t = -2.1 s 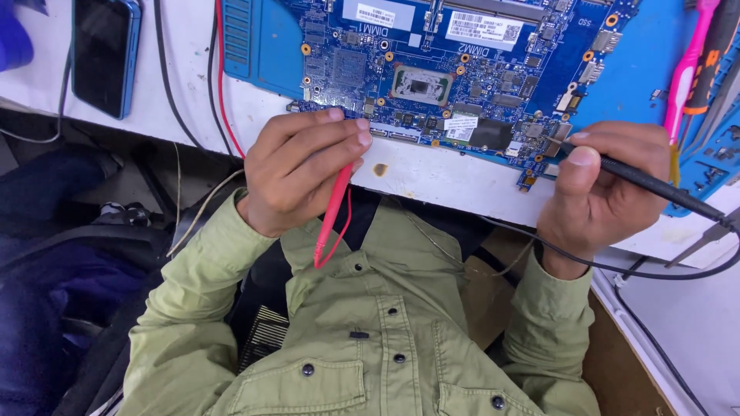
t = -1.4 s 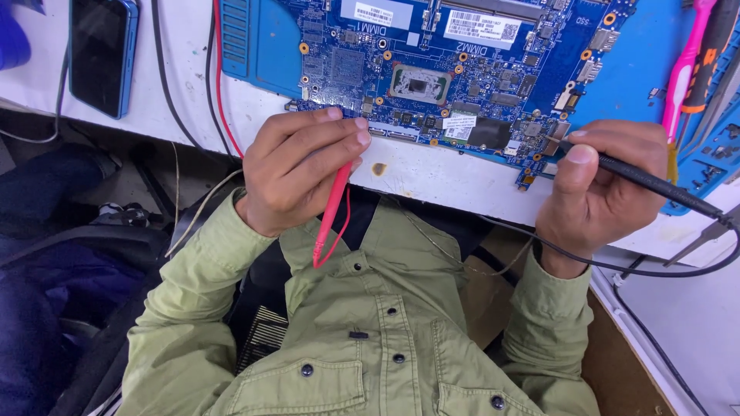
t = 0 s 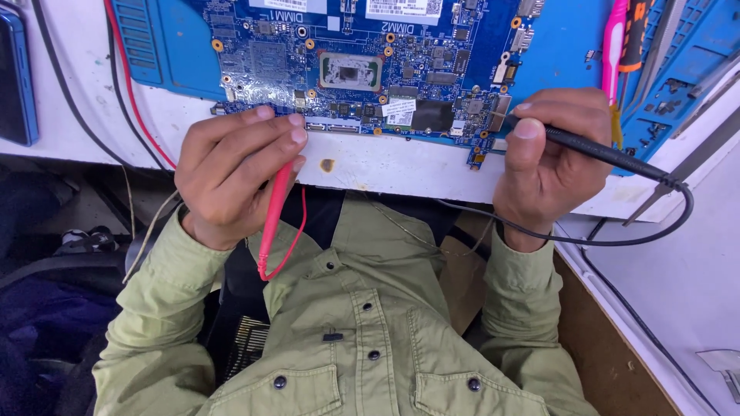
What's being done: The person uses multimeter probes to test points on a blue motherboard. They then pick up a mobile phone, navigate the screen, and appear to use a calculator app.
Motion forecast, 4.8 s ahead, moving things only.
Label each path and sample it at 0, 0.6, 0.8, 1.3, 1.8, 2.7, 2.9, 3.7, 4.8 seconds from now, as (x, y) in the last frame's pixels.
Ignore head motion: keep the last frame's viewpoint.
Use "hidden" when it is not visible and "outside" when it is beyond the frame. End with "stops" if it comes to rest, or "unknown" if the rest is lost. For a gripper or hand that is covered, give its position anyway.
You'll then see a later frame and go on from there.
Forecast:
black multimeter probe: (595, 150) (586, 147) (584, 147) (581, 148) (580, 148) (584, 151) stops

